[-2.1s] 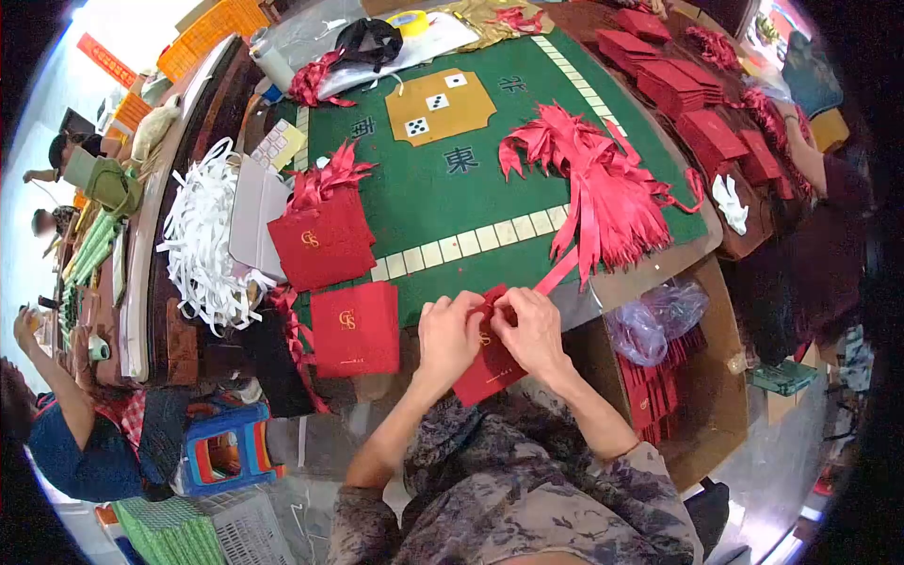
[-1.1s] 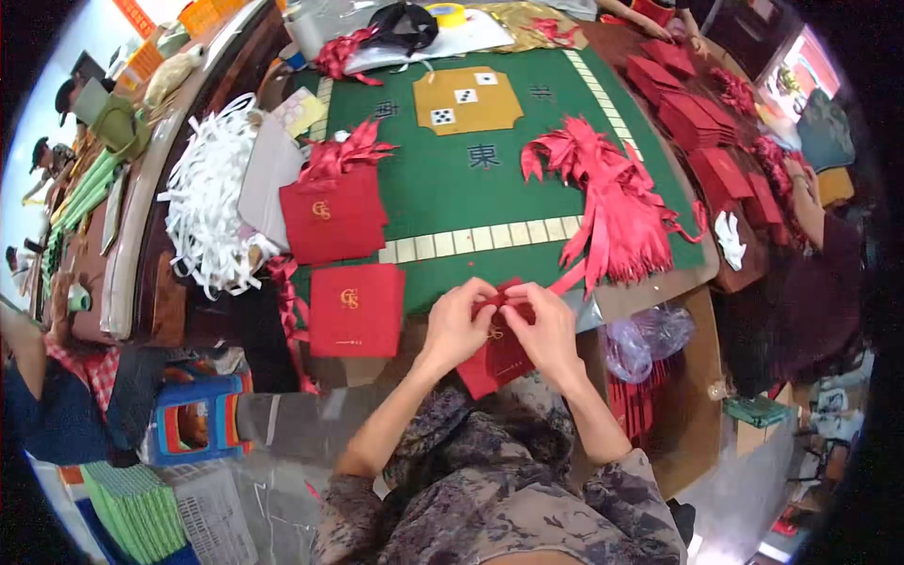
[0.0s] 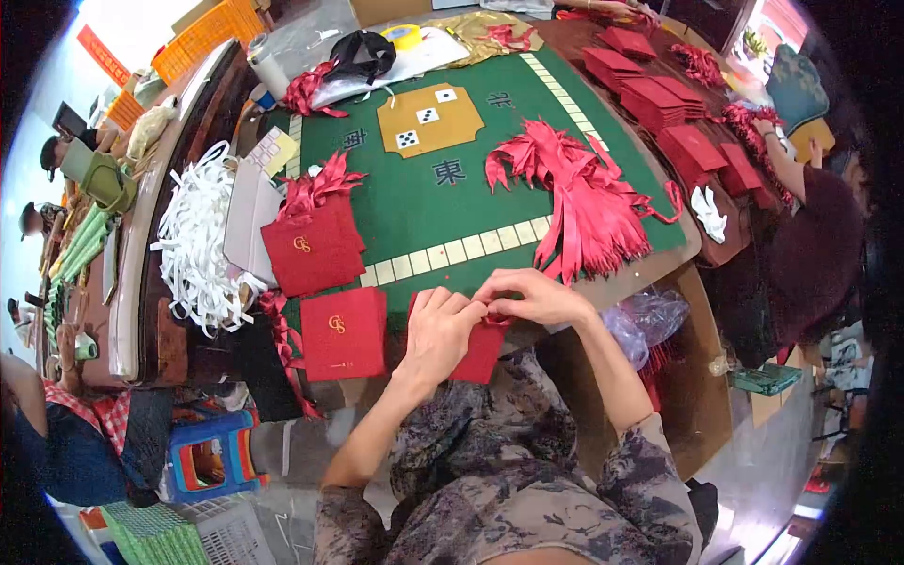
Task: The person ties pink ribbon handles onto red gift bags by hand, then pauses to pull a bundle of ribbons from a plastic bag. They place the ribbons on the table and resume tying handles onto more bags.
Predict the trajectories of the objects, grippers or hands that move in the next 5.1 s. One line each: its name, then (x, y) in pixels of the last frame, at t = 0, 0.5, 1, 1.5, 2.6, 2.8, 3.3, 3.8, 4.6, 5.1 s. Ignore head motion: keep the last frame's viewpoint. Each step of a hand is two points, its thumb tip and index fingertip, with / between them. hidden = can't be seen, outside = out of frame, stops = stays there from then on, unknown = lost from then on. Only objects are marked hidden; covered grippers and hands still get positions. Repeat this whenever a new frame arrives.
red gift bag with gold logo: (470, 346) (471, 350) (439, 310) (446, 305) (440, 313) (440, 313) (447, 318) (450, 324) (457, 332) (462, 325)
pink ribbon: (497, 316) (500, 321) (474, 285) (488, 287) (477, 275) (475, 274) (469, 268) (469, 269) (475, 275) (436, 290)
left hand: (476, 317)/(479, 312) (476, 321)/(474, 313) (427, 267)/(417, 263) (437, 260)/(427, 254) (430, 313)/(430, 301) (430, 310)/(430, 304) (411, 286)/(408, 276) (414, 292)/(413, 287) (416, 296)/(417, 292) (422, 302)/(420, 292)
right hand: (492, 312)/(482, 305) (481, 284)/(482, 285) (524, 321)/(529, 309) (541, 348)/(519, 336) (446, 333)/(453, 321) (437, 327)/(442, 308) (438, 286)/(442, 282) (436, 295)/(444, 291) (432, 302)/(440, 295) (439, 276)/(449, 271)

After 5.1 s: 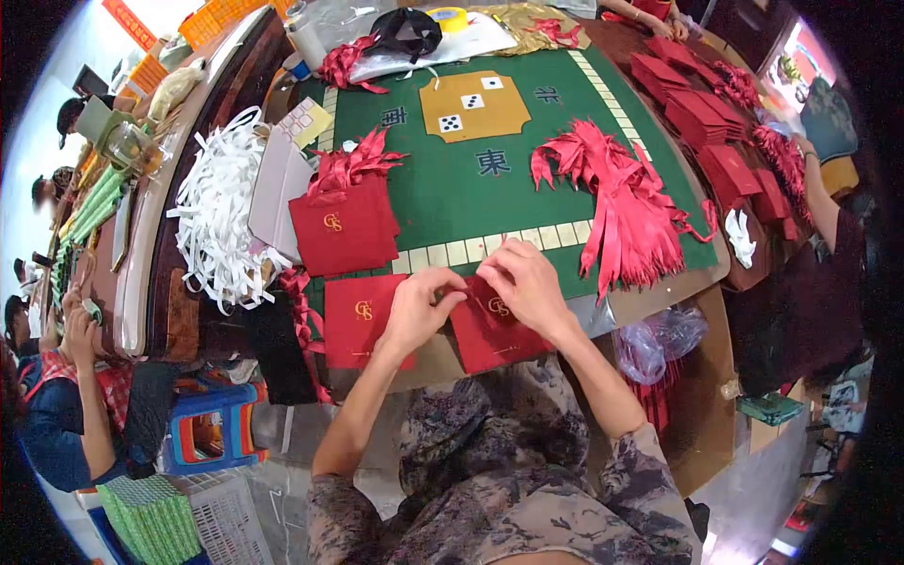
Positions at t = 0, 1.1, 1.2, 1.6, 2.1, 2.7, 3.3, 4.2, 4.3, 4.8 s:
red gift bag with gold logo: (497, 323) (504, 333) (504, 333) (504, 327) (508, 299) (440, 265) (503, 305) (503, 336) stops
pink ribbon: (476, 285) (511, 312) (511, 313) (508, 309) (522, 240) (467, 222) (510, 232) (474, 263) stops
pink ribbon: hidden hidden hidden hidden hidden hidden (599, 225) (575, 247) stops
left hand: (460, 296)/(458, 286) (473, 267)/(463, 264) (484, 271)/(466, 268) (487, 260)/(479, 264) (494, 317)/(480, 269) (425, 286)/(412, 260) (514, 298)/(513, 264) (501, 300)/(500, 285) (499, 302)/(498, 286) (498, 309)/(503, 291)
right hand: (482, 272)/(492, 267) (506, 252)/(523, 258) (501, 260)/(516, 265) (496, 254)/(492, 256) (534, 193)/(529, 196) (582, 244)/(578, 232) (573, 269)/(578, 263) (521, 301)/(528, 294) (519, 301)/(528, 296) (523, 302)/(532, 301)

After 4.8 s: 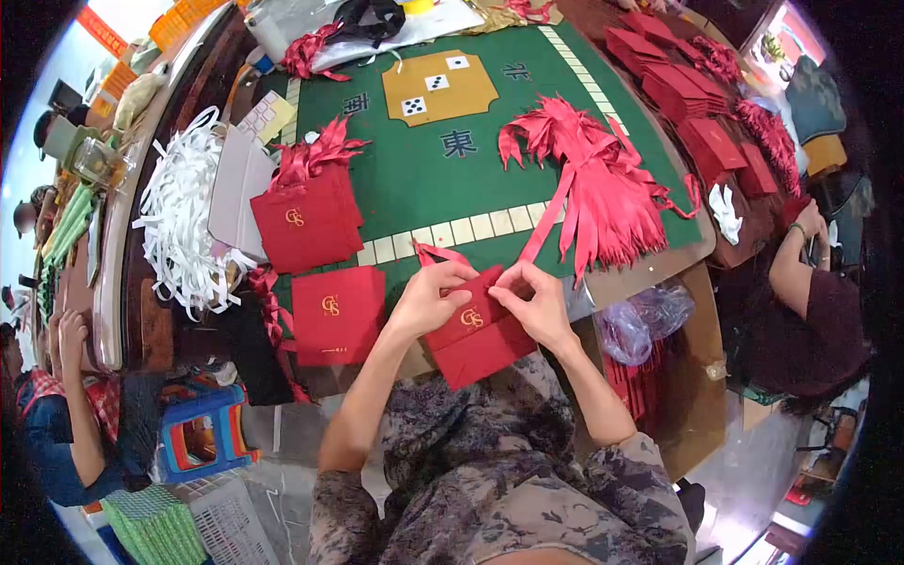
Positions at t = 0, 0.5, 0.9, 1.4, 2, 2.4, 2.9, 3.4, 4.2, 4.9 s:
pink ribbon: (442, 253) (450, 255) (446, 258) (452, 263) (454, 261) (444, 250) (418, 247) (411, 255) (427, 246) (434, 243)
pink ribbon: (544, 229) (545, 227) (544, 229) (548, 220) (546, 227) (522, 305) (520, 292) (505, 277) (498, 282) (520, 299)
left hand: (468, 297)/(472, 278) (472, 299)/(479, 281) (466, 297)/(469, 282) (481, 301)/(484, 290) (484, 303)/(489, 290) (473, 296)/(468, 287) (469, 274)/(458, 261) (424, 296)/(417, 281) (425, 290)/(428, 287) (434, 290)/(432, 282)
right hand: (493, 289)/(502, 287) (491, 289)/(502, 286) (489, 299)/(498, 286) (498, 272)/(503, 270) (495, 292)/(489, 287) (498, 234)/(501, 242) (526, 240)/(540, 240) (459, 298)/(458, 284) (460, 303)/(462, 294) (452, 303)/(453, 294)

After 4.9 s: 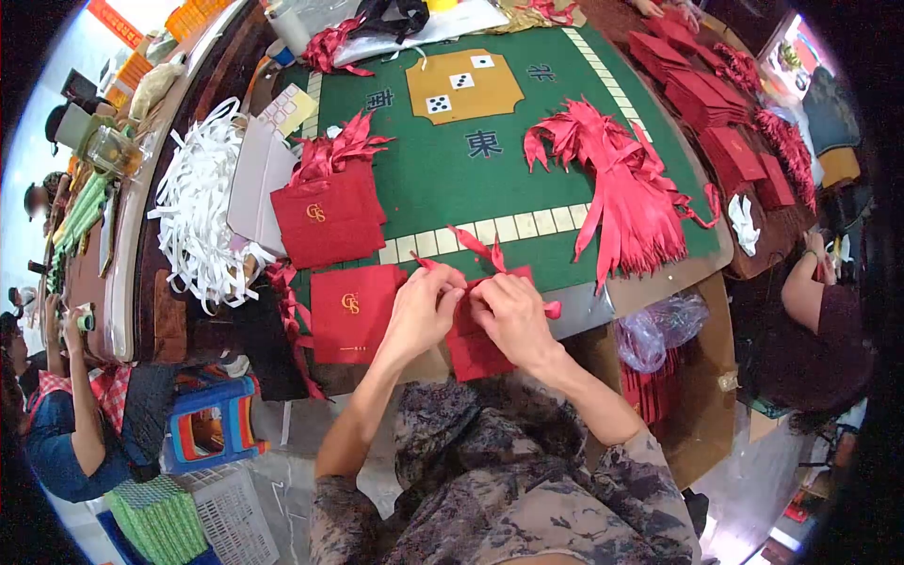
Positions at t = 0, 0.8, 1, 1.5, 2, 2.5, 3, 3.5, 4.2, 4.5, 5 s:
red gift bag with gold logo: (487, 328) (493, 317) (495, 321) (499, 333) (503, 336) (498, 330) (497, 325) (497, 330) (504, 328) (491, 318) (351, 210)
pink ribbon: (459, 244) (457, 241) (457, 242) (460, 266) (464, 272) (483, 250) (480, 245) (507, 265) (517, 234) (502, 227) (335, 134)
pink ribbon: (544, 304) (530, 279) (539, 292) (518, 334) (524, 323) (510, 307) (513, 304) (525, 309) (517, 283) (502, 270) (346, 165)
left hand: (458, 291)/(456, 284) (455, 295)/(456, 282) (457, 297)/(458, 285) (475, 304)/(478, 293) (479, 302)/(480, 291) (478, 257)/(465, 245) (486, 260)/(483, 252) (495, 266)/(495, 265) (500, 335)/(478, 290) (481, 323)/(457, 278) (313, 239)/(274, 222)
right hand: (475, 305)/(478, 297) (470, 298)/(478, 291) (470, 300)/(476, 289) (488, 287)/(490, 286) (486, 251)/(486, 259) (499, 264)/(511, 258) (498, 255)/(494, 249) (506, 264)/(504, 260) (525, 200)/(524, 204) (513, 198)/(512, 194) (384, 203)/(384, 197)

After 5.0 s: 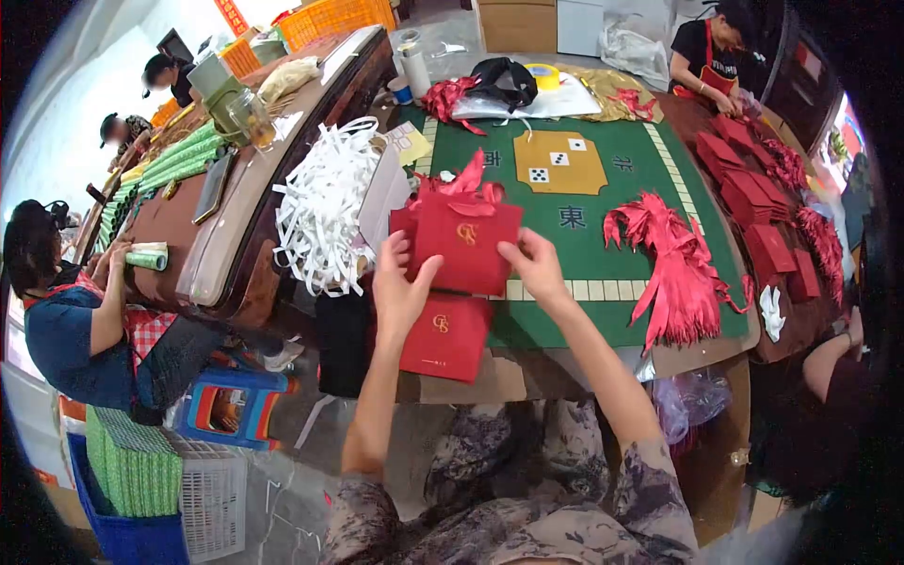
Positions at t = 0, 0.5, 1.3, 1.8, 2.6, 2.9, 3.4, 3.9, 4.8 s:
red gift bag with gold logo: (465, 244) (435, 251) stops
red gift bag with gold logo: (442, 336) (442, 335) (538, 356) (542, 358) (559, 369) stops
pink ribbon: (466, 178) (448, 198) hidden hidden hidden hidden hidden hidden hidden
pink ribbon: (470, 206) (431, 225) hidden hidden hidden hidden hidden hidden hidden
pink ribbon: hidden hidden (658, 285) (651, 283) (645, 293) (645, 293) (643, 298) (645, 295) (597, 354)
left hand: (436, 257)/(402, 234) (425, 329)/(397, 311) (512, 349)/(500, 326) (552, 333)/(554, 308) (565, 340)/(561, 328) (567, 338)/(564, 327) (570, 344)/(572, 337) (566, 343)/(568, 337) (574, 349)/(571, 336)
right hand: (498, 245)/(497, 240) (481, 259)/(490, 244) (617, 315)/(612, 304) (630, 322)/(631, 317) (582, 345)/(586, 341) (581, 344)/(588, 341) (577, 344)/(584, 342) (586, 340)/(594, 335) (587, 310)/(587, 312)

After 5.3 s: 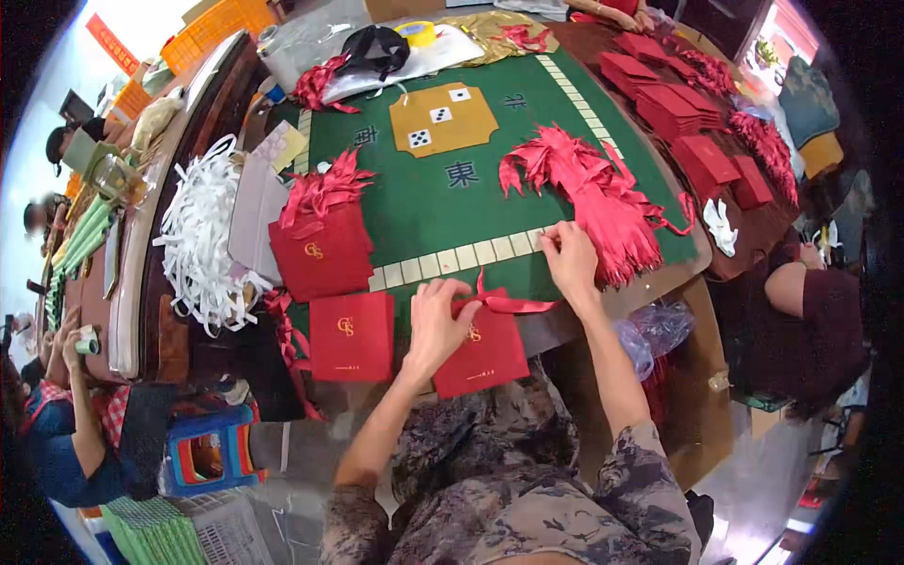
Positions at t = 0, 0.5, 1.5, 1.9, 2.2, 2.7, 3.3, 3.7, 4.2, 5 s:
pink ribbon: (511, 304) (504, 305) (502, 302) (502, 292) (507, 291) (474, 315) (487, 306) (491, 296) (492, 291) (494, 287)
left hand: (472, 302)/(464, 291) (438, 318)/(437, 305) (440, 317)/(441, 313) (445, 320)/(448, 312) (447, 322)/(445, 311) (456, 322)/(466, 313) (457, 316)/(468, 310) (459, 287)/(454, 280) (481, 281)/(479, 280) (481, 279)/(474, 270)
right hand: (544, 237)/(554, 235) (459, 329)/(465, 322) (461, 327)/(466, 322) (456, 324)/(465, 316) (464, 323)/(468, 316) (477, 307)/(478, 309) (470, 281)/(473, 287) (498, 274)/(515, 275) (500, 275)/(496, 274) (501, 267)/(496, 268)

